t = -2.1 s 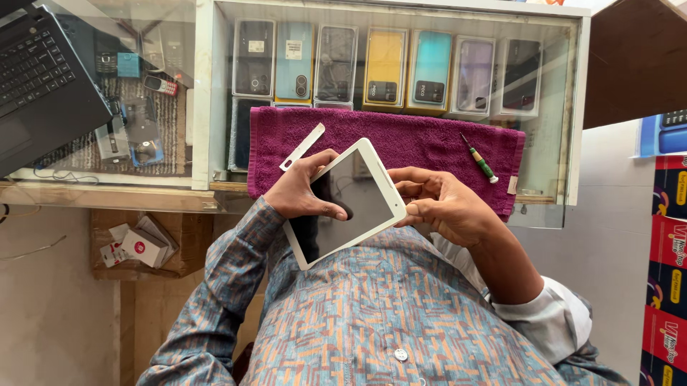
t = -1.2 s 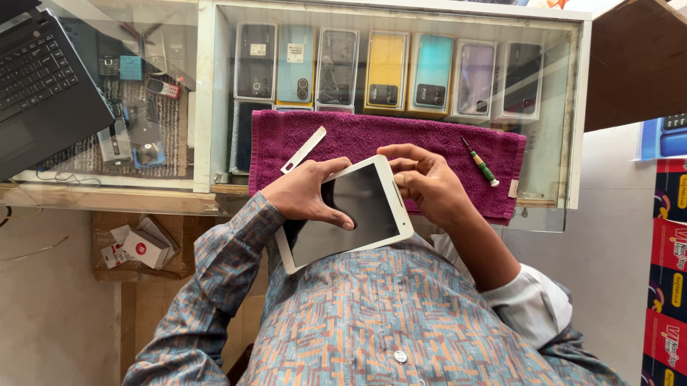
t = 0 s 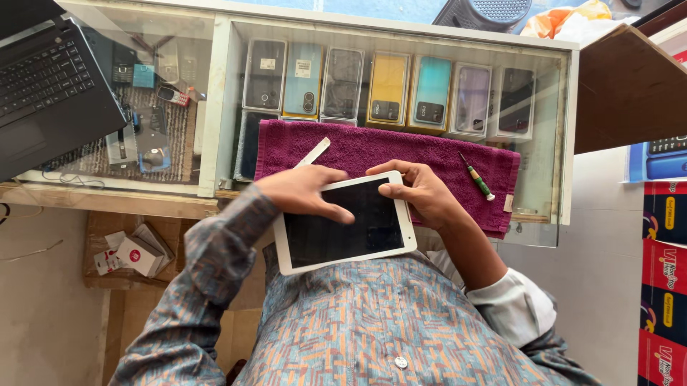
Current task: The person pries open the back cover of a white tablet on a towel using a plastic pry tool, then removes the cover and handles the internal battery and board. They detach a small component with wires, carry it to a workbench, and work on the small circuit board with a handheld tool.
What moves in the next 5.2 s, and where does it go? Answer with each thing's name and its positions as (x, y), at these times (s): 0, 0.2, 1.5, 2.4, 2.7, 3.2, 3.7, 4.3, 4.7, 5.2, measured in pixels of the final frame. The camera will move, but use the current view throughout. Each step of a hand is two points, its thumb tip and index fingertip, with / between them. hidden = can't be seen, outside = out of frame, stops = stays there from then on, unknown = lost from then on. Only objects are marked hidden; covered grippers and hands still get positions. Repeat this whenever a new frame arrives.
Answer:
white tablet: (343, 223) (360, 199) (355, 151) (349, 156) (346, 155) (349, 166) (359, 164) (365, 171) (364, 174) (366, 182)
left hand: (344, 222)/(344, 194) (294, 160)/(307, 166) (336, 138)/(323, 123) (338, 145)/(314, 124) (336, 145)/(309, 120) (344, 154)/(316, 121) (356, 154)/(334, 119) (361, 156)/(340, 120) (361, 159)/(339, 124) (365, 163)/(346, 125)
right hand: (381, 189)/(370, 175) (414, 178)/(405, 161) (412, 187)/(410, 170) (406, 203)/(401, 188) (402, 207)/(397, 193) (388, 216)/(383, 197) (393, 201)/(385, 184) (392, 184)/(384, 168) (390, 179)/(381, 161) (392, 172)/(382, 160)

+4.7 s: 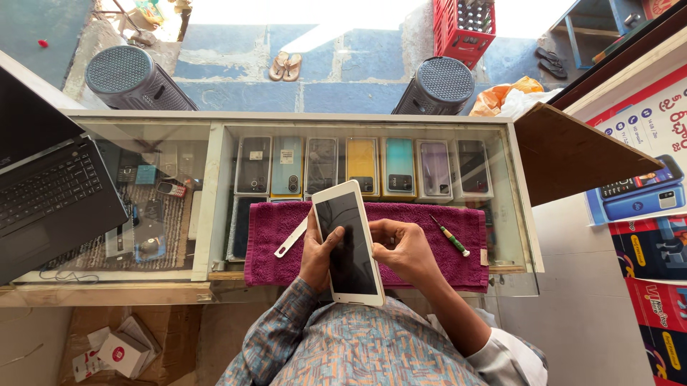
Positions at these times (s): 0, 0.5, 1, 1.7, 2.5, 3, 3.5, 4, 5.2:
white tablet: (348, 243) (350, 250) (355, 251) (356, 250) (360, 250) (364, 251) stops
left hand: (343, 230)/(322, 200) (347, 233)/(328, 200) (352, 231)/(335, 199) (353, 232)/(336, 200) (354, 230)/(338, 199) (387, 244)/(330, 206) (396, 246)/(328, 201) (383, 238)/(344, 203) (382, 247)/(347, 199)
right hand: (371, 246)/(361, 230) (372, 239)/(362, 228) (376, 226)/(365, 178) (369, 207)/(363, 180) (376, 187)/(368, 180) (387, 183)/(380, 182) (389, 180)/(387, 179) (378, 178)/(375, 182) (378, 181)/(378, 181)

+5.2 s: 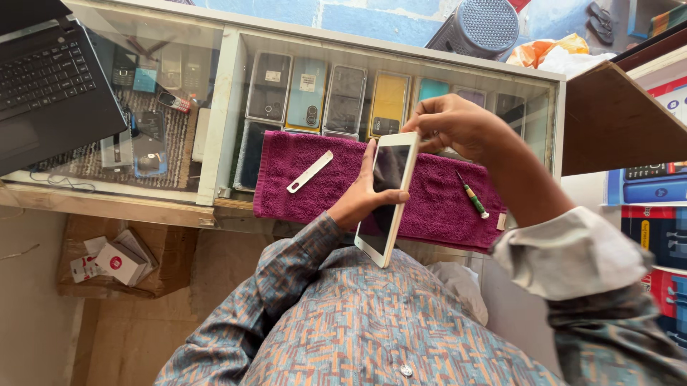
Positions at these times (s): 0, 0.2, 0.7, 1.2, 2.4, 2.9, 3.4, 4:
white tablet: (386, 198) (395, 201) (413, 202) (404, 204) (379, 196) (376, 192) (369, 187) (356, 181)
white tablet back cover: hidden hidden hidden hidden (392, 197) (393, 193) (392, 189) (399, 185)
left hand: (404, 198)/(369, 141) (417, 209)/(375, 132) (427, 234)/(383, 130) (420, 227)/(376, 132) (389, 187)/(364, 143) (378, 180)/(362, 142) (369, 175)/(369, 141) (340, 165)/(368, 170)
right hand: (411, 125)/(409, 126) (435, 131)/(420, 121) (427, 145)/(407, 130) (418, 142)/(399, 137) (400, 135)/(392, 128) (396, 130)/(387, 122) (397, 133)/(392, 120) (405, 167)/(410, 149)

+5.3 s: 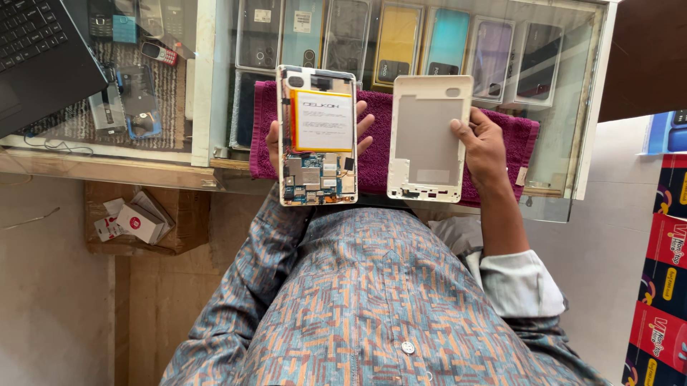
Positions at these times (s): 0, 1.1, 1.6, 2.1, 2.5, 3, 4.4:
white tablet: (318, 136) (356, 134) (370, 135) (370, 134) (377, 137) (377, 145) (422, 173)
white tablet back cover: (429, 138) (420, 143) (446, 146) stops
left hand: (271, 116)/(345, 94) (306, 121)/(345, 109) (353, 126)/(361, 112) (353, 128)/(359, 117) (358, 130)/(366, 118) (360, 138)/(369, 127) (420, 186)/(419, 165)
right hand: (453, 120)/(450, 109) (421, 132)/(399, 133) (410, 153)/(395, 152) (406, 148)/(393, 147) (408, 149)/(394, 143) (407, 156)/(393, 151) (448, 181)/(432, 175)

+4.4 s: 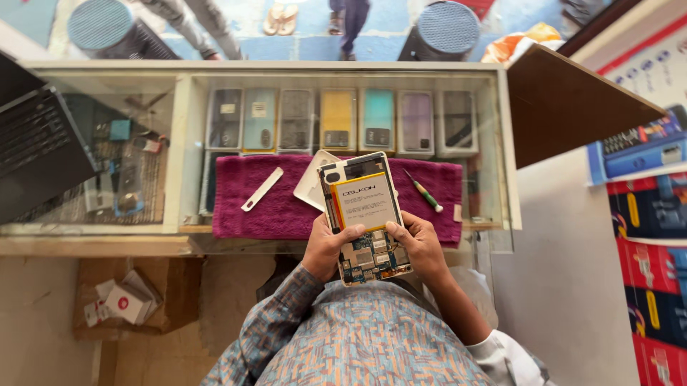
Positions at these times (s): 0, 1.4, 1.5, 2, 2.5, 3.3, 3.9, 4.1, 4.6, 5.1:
white tablet: (365, 219) outside outside outside outside (291, 265) (304, 224) (286, 224) (234, 196) (195, 189)
white tablet back cover: (325, 187) (325, 187) (325, 187) (325, 187) (325, 187) (325, 187) (334, 191) (332, 187) (334, 181) (369, 182)
left hand: (361, 229)/(362, 212) outside outside outside outside (278, 263)/(297, 247) (289, 228)/(297, 212) (270, 228)/(275, 213) (216, 197)/(225, 187) (181, 187)/(188, 178)
right hand: (389, 223)/(378, 220) outside outside outside outside (375, 288)/(351, 279) (361, 230)/(379, 177) (357, 234)/(368, 174) (364, 233)/(380, 175) (388, 231)/(409, 176)

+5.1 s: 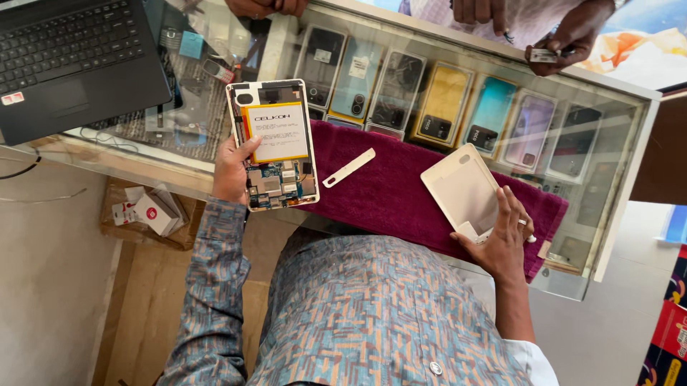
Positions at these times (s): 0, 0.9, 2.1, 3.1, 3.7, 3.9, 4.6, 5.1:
white tablet: (274, 145) (271, 189) (329, 166) (337, 166) stops
white plastic strip with a hole: (349, 168) (348, 175) (413, 193) stops
small circuit board with black wires: (544, 56) (544, 56) (544, 56) (492, 89) (525, 104) (522, 145) (484, 248) (453, 247)
left hand: (256, 136)/(264, 126) (255, 181)/(265, 171) (319, 157)/(312, 148) (332, 174)/(332, 159) (364, 174)/(368, 164) (394, 174)/(401, 166) (445, 241)/(441, 214) (434, 240)/(420, 215)
right hand: (452, 237)/(500, 190) (372, 175)/(365, 159) (410, 212)/(424, 195) (488, 92)/(487, 71) (508, 114)/(514, 114) (511, 142)/(519, 144) (474, 241)/(488, 234) (477, 230)/(463, 218)

